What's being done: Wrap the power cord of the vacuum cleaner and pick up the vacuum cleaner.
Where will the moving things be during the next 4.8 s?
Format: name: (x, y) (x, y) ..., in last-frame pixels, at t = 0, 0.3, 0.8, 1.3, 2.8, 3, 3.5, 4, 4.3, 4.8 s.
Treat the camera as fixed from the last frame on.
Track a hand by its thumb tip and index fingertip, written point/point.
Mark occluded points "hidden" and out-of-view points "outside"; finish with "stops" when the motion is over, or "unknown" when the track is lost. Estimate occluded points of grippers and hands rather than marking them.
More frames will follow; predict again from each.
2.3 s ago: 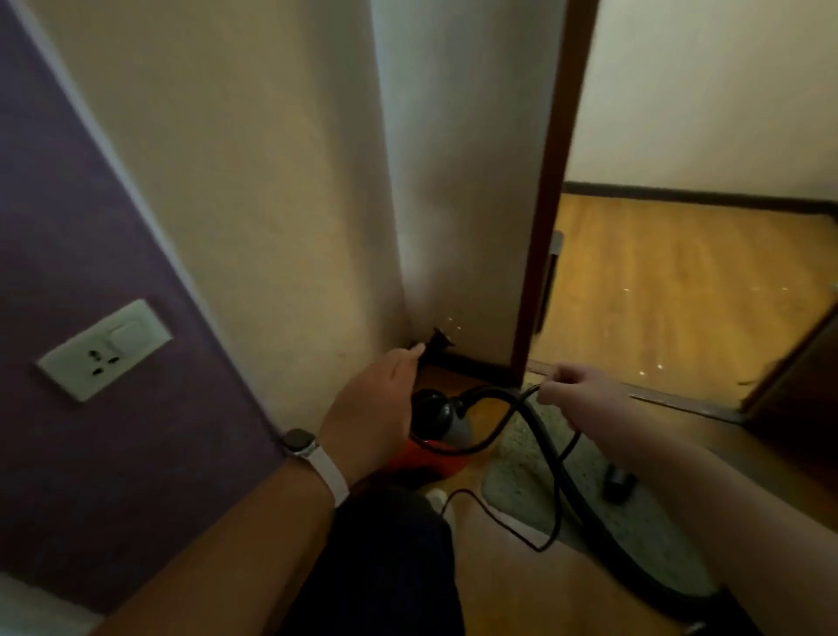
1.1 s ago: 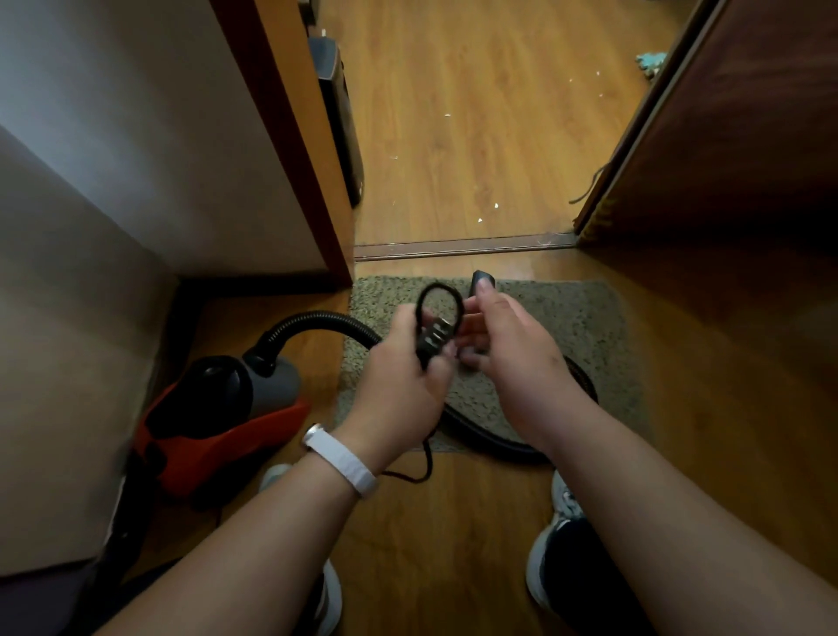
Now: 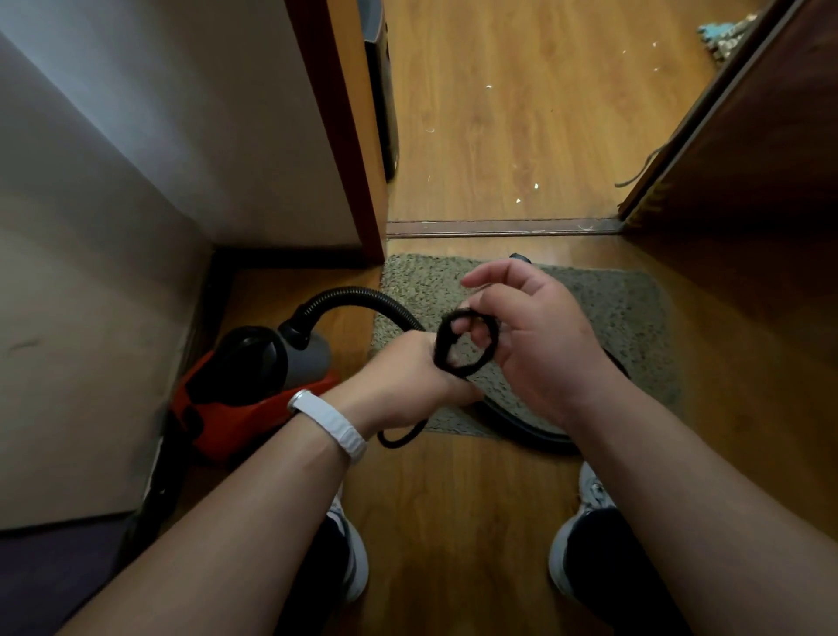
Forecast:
red and black vacuum cleaner: (249, 387) (249, 387) (249, 387) (249, 387) (249, 387) (249, 387) (249, 387) (232, 385) (243, 380) (255, 375)
black power cord with plug: (461, 344) (322, 266) (144, 279) (183, 416) (159, 446) (175, 429) (198, 376) (238, 362) (241, 362) (235, 359)
black vacuum hose with nozzle: (504, 422) (504, 422) (504, 422) (504, 422) (504, 422) (504, 422) (504, 422) (429, 373) (427, 375) (453, 390)
left hand: (480, 394)/(461, 385) (379, 269)/(382, 302) (157, 249)/(140, 297) (229, 438)/(220, 396) (204, 462)/(175, 426) (217, 443)/(192, 418) (204, 391)/(188, 381) (223, 375)/(213, 357) (232, 368)/(220, 358) (235, 364)/(223, 354)
right hand: (473, 302)/(463, 285) (419, 338)/(405, 308) (287, 362)/(298, 378) (170, 381)/(157, 380) (163, 411)/(161, 419) (171, 401)/(168, 404) (232, 356)/(225, 363) (321, 326)/(324, 286) (361, 328)/(365, 312) (429, 411)/(443, 400)

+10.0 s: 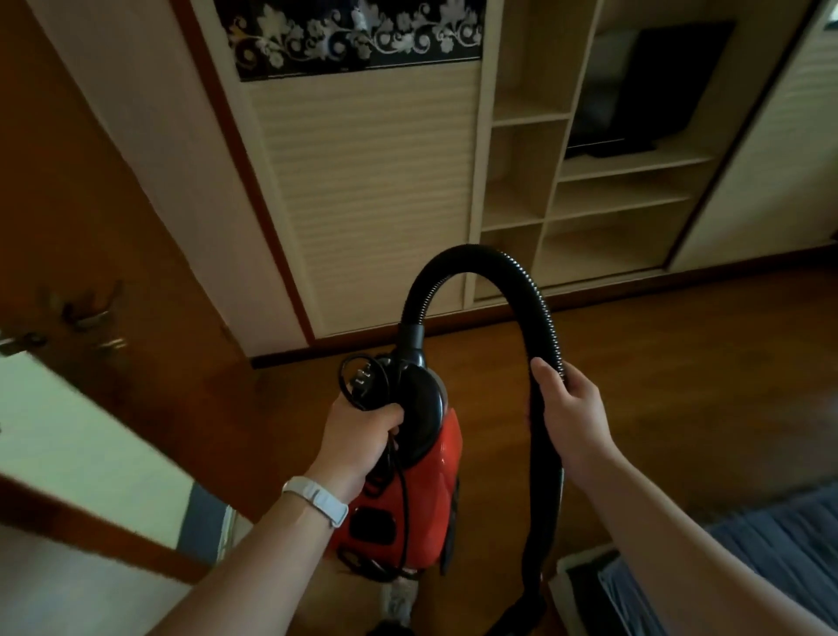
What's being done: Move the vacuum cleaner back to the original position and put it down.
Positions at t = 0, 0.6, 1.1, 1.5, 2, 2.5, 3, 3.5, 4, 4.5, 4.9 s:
red and black vacuum cleaner: (403, 468) (458, 284) (550, 240) (616, 202) (668, 174) (725, 167) (820, 156) outside outside outside outside
black power cord with plug: (367, 386) (452, 233) (547, 198) (611, 162) (676, 146) (743, 142) outside outside outside outside outside
black vacuum hose with nozzle: (541, 338) (587, 228) (662, 199) (730, 162) (784, 138) outside outside outside outside outside outside
left hand: (401, 417)/(404, 415) (467, 259)/(461, 262) (553, 223)/(555, 221) (618, 186)/(620, 183) (675, 166)/(678, 161) (737, 156)/(742, 152) (832, 145)/(834, 142) outside outside outside outside
right hand: (533, 361)/(528, 379) (573, 245)/(566, 256) (651, 208)/(640, 220) (716, 172)/(708, 182) (770, 146)/(762, 153) (834, 142)/(820, 147) outside outside outside outside outside

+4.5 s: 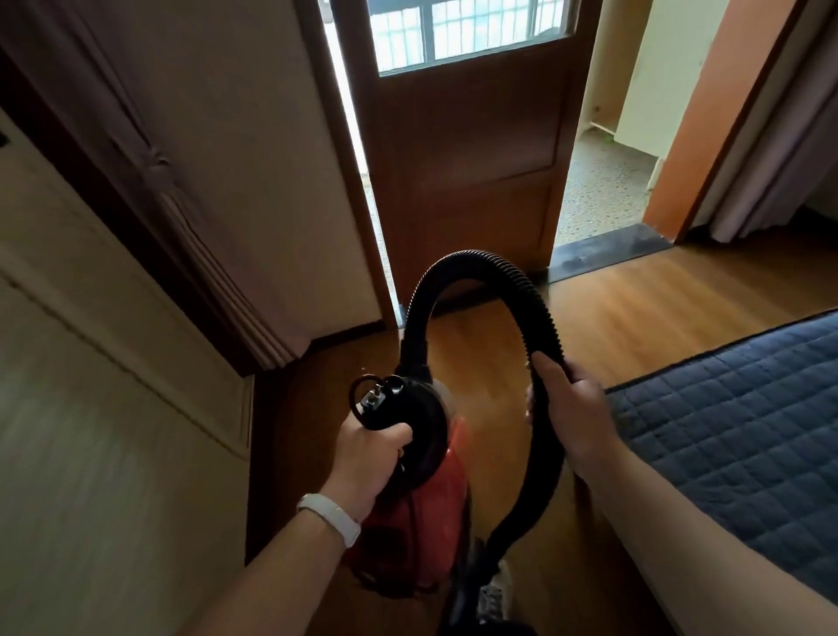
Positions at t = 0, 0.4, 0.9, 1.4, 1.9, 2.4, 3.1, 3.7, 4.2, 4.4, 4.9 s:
red and black vacuum cleaner: (414, 485) (419, 339) (451, 259) (477, 177) (526, 161) (584, 128) (678, 97) (769, 88) outside outside outside
black power cord with plug: (375, 403) (390, 287) (433, 219) (477, 145) (528, 133) (586, 102) (694, 78) (787, 65) outside outside outside
black vacuum hose with nozzle: (543, 341) (526, 224) (540, 169) (572, 111) (616, 110) (676, 74) (780, 47) outside outside outside outside
left hand: (406, 436)/(401, 427) (417, 311)/(410, 307) (450, 238)/(447, 233) (485, 162)/(486, 154) (534, 147)/(533, 146) (592, 115)/(591, 114) (694, 85)/(698, 87) (786, 77)/(789, 74) outside outside outside
right hand: (531, 356)/(528, 380) (521, 239)/(519, 259) (533, 179)/(531, 198) (564, 120)/(561, 134) (608, 115)/(602, 131) (667, 79)/(661, 95) (769, 51)/(760, 67) outside outside outside outside

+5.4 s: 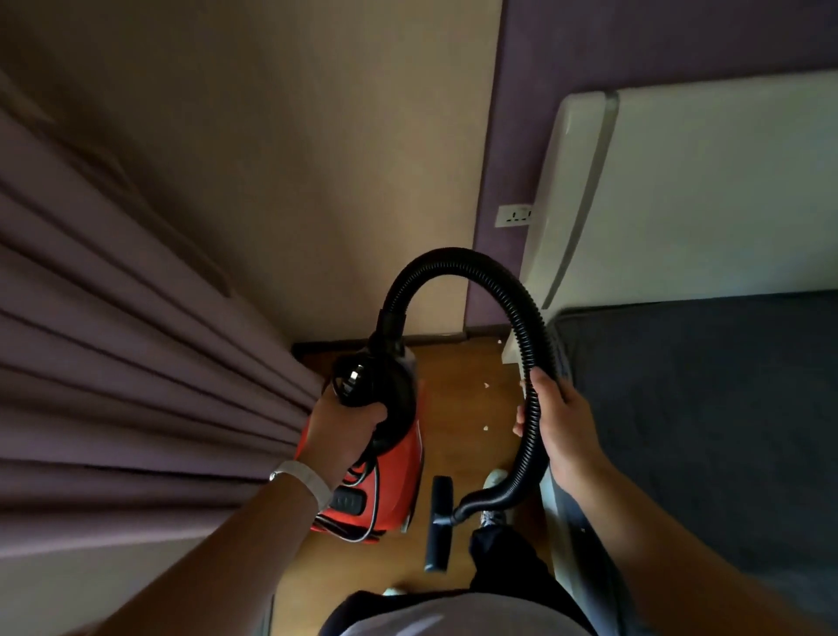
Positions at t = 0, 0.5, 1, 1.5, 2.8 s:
red and black vacuum cleaner: (377, 446) (419, 368) (428, 358) (438, 366) (465, 382)
black power cord with plug: (355, 380) (404, 334) (414, 337) (433, 353) (467, 376)
black vacuum hose with nozzle: (533, 348) (537, 299) (517, 298) (511, 324) (515, 354)
left hand: (382, 413)/(375, 401) (425, 353)/(414, 335) (431, 354)/(421, 339) (443, 366)/(437, 351) (479, 378)/(454, 368)
right hand: (528, 373)/(518, 389) (533, 317)/(526, 330) (507, 305)/(515, 307) (501, 331)/(507, 333) (510, 365)/(513, 357)

